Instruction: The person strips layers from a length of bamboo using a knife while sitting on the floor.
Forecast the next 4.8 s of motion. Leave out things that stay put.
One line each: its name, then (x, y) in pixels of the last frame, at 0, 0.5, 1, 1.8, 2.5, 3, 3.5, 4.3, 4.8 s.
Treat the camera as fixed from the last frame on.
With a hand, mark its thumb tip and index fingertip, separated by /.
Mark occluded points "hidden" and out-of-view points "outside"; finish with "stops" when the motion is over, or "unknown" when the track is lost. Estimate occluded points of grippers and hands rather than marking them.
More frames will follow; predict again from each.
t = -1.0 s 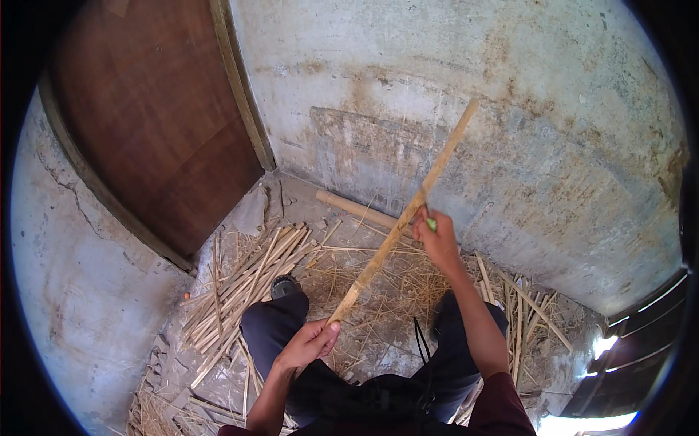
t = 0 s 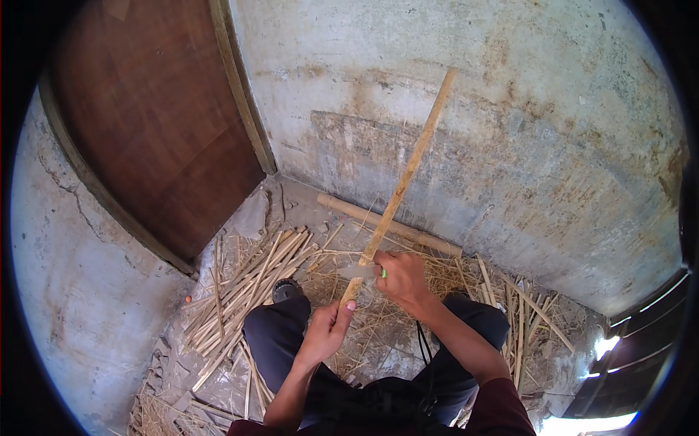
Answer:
long flat bamboo strip: (402, 189) (398, 182) (390, 180) (398, 178) (384, 186) (402, 192) (414, 222) (402, 198) (413, 231)
knife with green handle: (364, 271) (361, 265) (356, 265) (359, 259) (379, 259) (364, 269) (441, 200) (372, 268) (449, 193)
left hand: (352, 304)/(346, 322) (349, 299)/(345, 319) (347, 298)/(343, 319) (353, 293)/(348, 313) (335, 303)/(331, 325) (352, 307)/(343, 323) (352, 328)/(343, 344) (349, 314)/(339, 327) (349, 334)/(341, 345)
right hand: (377, 269)/(380, 265) (377, 262)/(381, 258) (370, 263)/(374, 259) (375, 256)/(378, 248) (391, 254)/(390, 254) (379, 268)/(378, 263) (441, 209)/(440, 203) (381, 268)/(381, 267) (439, 211)/(439, 209)

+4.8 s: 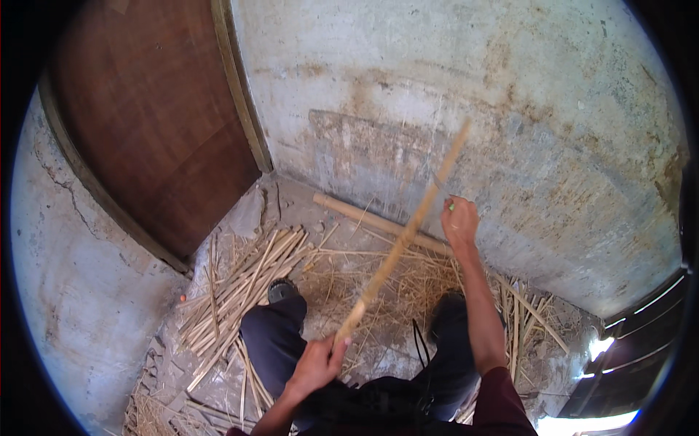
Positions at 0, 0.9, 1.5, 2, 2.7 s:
long flat bamboo strip: (410, 232) (396, 203) (389, 204) (397, 200) (400, 217)
knife with green handle: (444, 194) (365, 270) (375, 254) (371, 257) (415, 221)
left hand: (346, 335)/(338, 346) (342, 321)/(334, 335) (340, 317)/(331, 333) (346, 318)/(337, 334) (339, 331)/(332, 344)
right hand: (435, 212)/(434, 210) (379, 267)/(379, 264) (385, 255)/(388, 253) (385, 257)/(388, 252) (422, 223)/(418, 216)

